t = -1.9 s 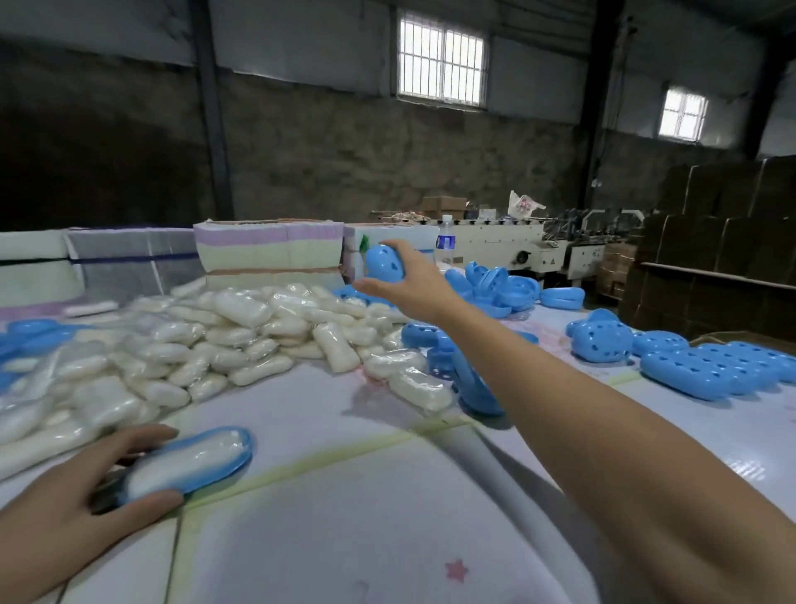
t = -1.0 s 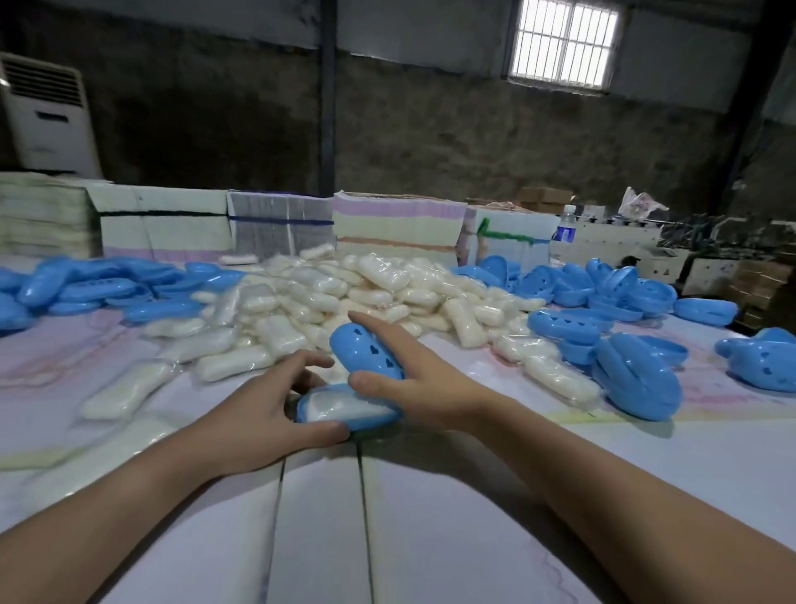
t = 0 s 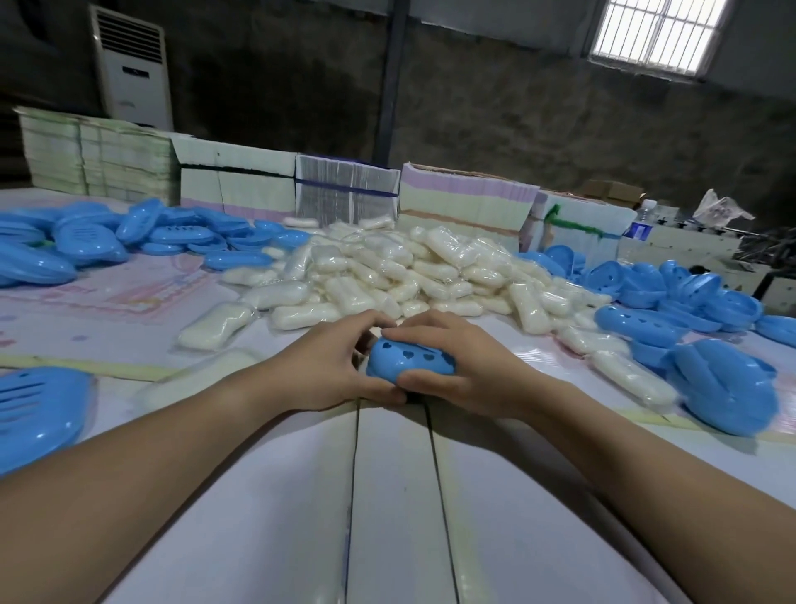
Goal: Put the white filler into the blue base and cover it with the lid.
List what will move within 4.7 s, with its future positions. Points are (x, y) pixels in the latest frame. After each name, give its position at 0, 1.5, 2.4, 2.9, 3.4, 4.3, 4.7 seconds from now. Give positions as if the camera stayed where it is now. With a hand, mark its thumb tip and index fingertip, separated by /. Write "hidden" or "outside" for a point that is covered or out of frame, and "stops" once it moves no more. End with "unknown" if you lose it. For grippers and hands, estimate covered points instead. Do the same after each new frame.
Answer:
blue slotted soap box base: (400, 379) (405, 337) (404, 336) (545, 265) hidden hidden outside
blue lid with heart holes: (410, 360) (424, 327) (419, 329) (566, 258) hidden hidden outside
left hand: (404, 395)/(405, 328) (408, 312)/(409, 310) (407, 310)/(412, 310) (395, 305)/(410, 305) unknown
right hand: (397, 375)/(381, 332) (408, 312)/(408, 282) (390, 361)/(400, 289) (543, 243)/(548, 195) unknown

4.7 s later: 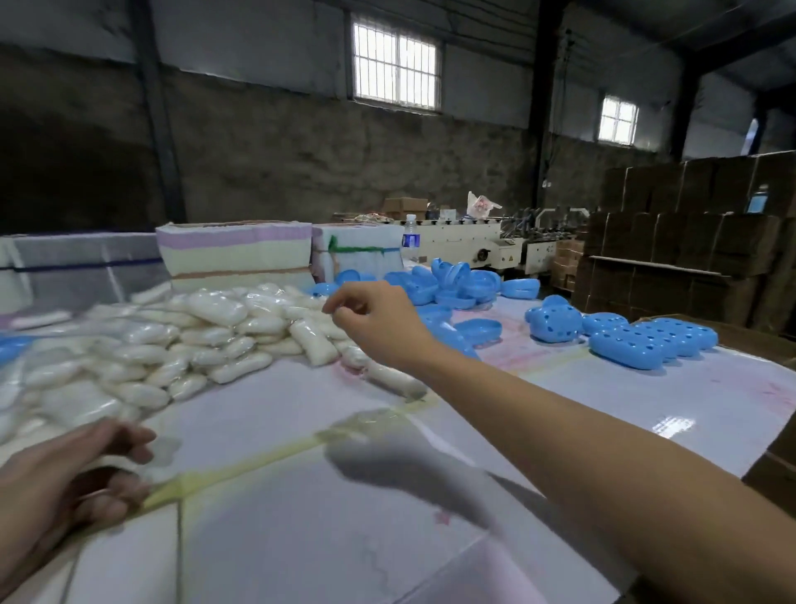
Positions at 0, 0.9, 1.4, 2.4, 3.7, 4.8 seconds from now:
blue slotted soap box base: outside outside outside (101, 437) (145, 456) (150, 470)
white wrapped filler bar: hidden hidden hidden (160, 392) (195, 404) (155, 458)

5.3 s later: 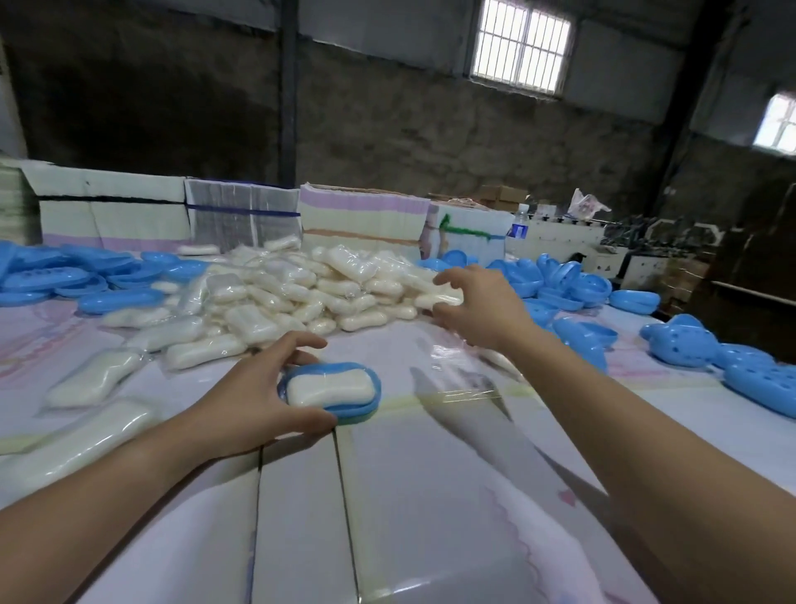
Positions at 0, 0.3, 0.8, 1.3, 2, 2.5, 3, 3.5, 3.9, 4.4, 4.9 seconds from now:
blue slotted soap box base: (331, 396) (334, 400) (334, 398) (330, 395) (325, 393) (318, 397) (308, 360) (310, 350) stops
white wrapped filler bar: (331, 387) (334, 392) (334, 391) (329, 389) (325, 387) (300, 399) hidden hidden hidden hidden hidden
blue lid with heart holes: (582, 345) (578, 357) (507, 299) (325, 332) (339, 334) (307, 376) (301, 348) (289, 343) stops
left hand: (336, 425)/(331, 347) (340, 430)/(335, 348) (342, 426)/(336, 348) (338, 417)/(325, 334) (324, 422)/(311, 339) (320, 417)/(302, 335) (313, 374)/(288, 319) (310, 345)/(315, 323) (306, 343)/(317, 315) (304, 335)/(315, 309) (308, 335)/(318, 309)
right hand: (435, 302)/(433, 277) (558, 328)/(565, 309) (500, 313)/(481, 296) (342, 313)/(331, 315) (351, 357)/(346, 310) (322, 398)/(312, 347) (317, 361)/(317, 321) (313, 340)/(312, 305) (310, 339)/(310, 300) (308, 335)/(310, 295) (308, 332)/(311, 302)

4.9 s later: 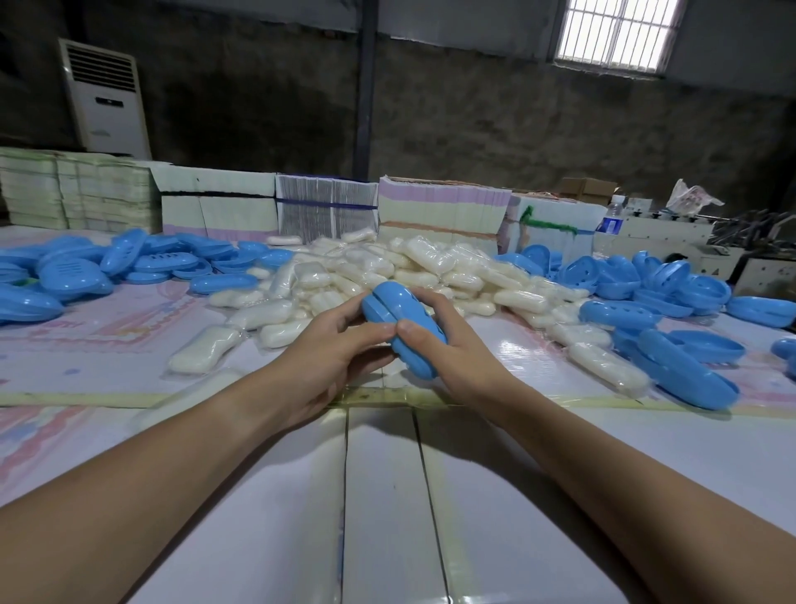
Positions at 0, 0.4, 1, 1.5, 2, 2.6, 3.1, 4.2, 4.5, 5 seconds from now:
blue slotted soap box base: (396, 336) (394, 332) (396, 336) (395, 337) (395, 334) (395, 338) (395, 349) (390, 339) (398, 318) (395, 310)
blue lid with heart holes: (412, 321) (414, 317) (416, 319) (414, 322) (412, 322) (409, 329) (409, 339) (402, 332) (409, 310) (398, 332)
left hand: (396, 323)/(405, 298) (393, 325)/(403, 295) (396, 326)/(403, 294) (395, 328)/(404, 295) (401, 327)/(406, 288) (396, 332)/(409, 298) (387, 313)/(409, 309) (381, 306)/(390, 296) (371, 290)/(387, 293) (392, 335)/(386, 279)
right hand: (398, 320)/(398, 290) (403, 314)/(403, 289) (412, 308)/(403, 289) (405, 315)/(402, 290) (401, 320)/(399, 286) (390, 330)/(392, 285) (391, 330)/(391, 294) (386, 328)/(395, 290) (387, 355)/(401, 282) (399, 347)/(404, 301)

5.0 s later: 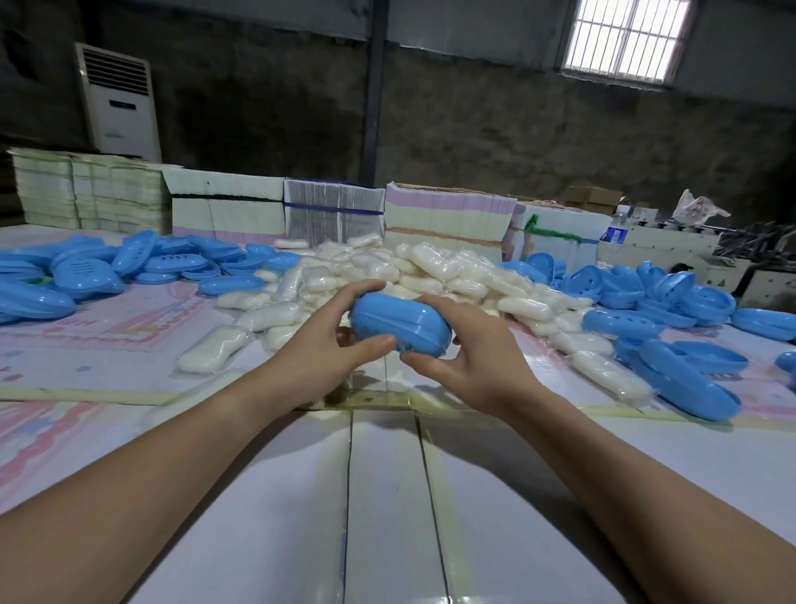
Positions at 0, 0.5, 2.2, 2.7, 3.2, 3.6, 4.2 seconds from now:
blue slotted soap box base: (400, 315) (390, 344) (419, 337) (732, 335) outside outside outside
blue lid with heart holes: (403, 336) (390, 369) (424, 358) (729, 353) outside outside outside
left hand: (397, 340)/(392, 285) (396, 343)/(394, 322) (410, 369)/(410, 302) (407, 377)/(406, 340) unknown
right hand: (404, 352)/(409, 306) (397, 363)/(390, 327) (425, 341)/(409, 326) (749, 328)/(747, 317) unknown

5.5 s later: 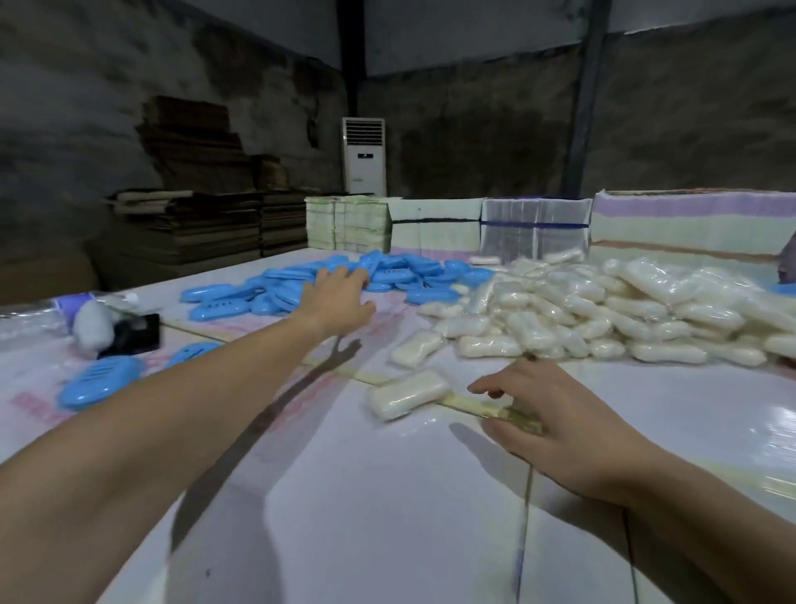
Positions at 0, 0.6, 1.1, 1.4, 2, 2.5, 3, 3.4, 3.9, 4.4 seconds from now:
bunch of blue slotted bases: (289, 296) (301, 300) (375, 321) (371, 338) stops
blue slotted soap box base: (433, 296) (433, 296) (433, 296) (433, 296) (432, 287) (588, 326) (590, 386) (593, 415) stops
white wrapped filler bar: outside outside outside outside outside outside outside outside outside (746, 369)
left hand: (370, 303)/(363, 285) (325, 294)/(301, 283) (401, 318)/(394, 312) (393, 358)/(394, 325) (452, 298)/(448, 273) (573, 295)/(599, 319) (605, 413)/(587, 343) (605, 446)/(600, 367) (606, 447)/(606, 380) (610, 447)/(607, 383)
right hand: (482, 420)/(462, 389) (453, 422)/(438, 413) (459, 425)/(443, 407) (462, 425)/(437, 401) (479, 400)/(464, 369) (570, 351)/(592, 300) (623, 417)/(590, 355) outside outside (719, 371)/(725, 349)

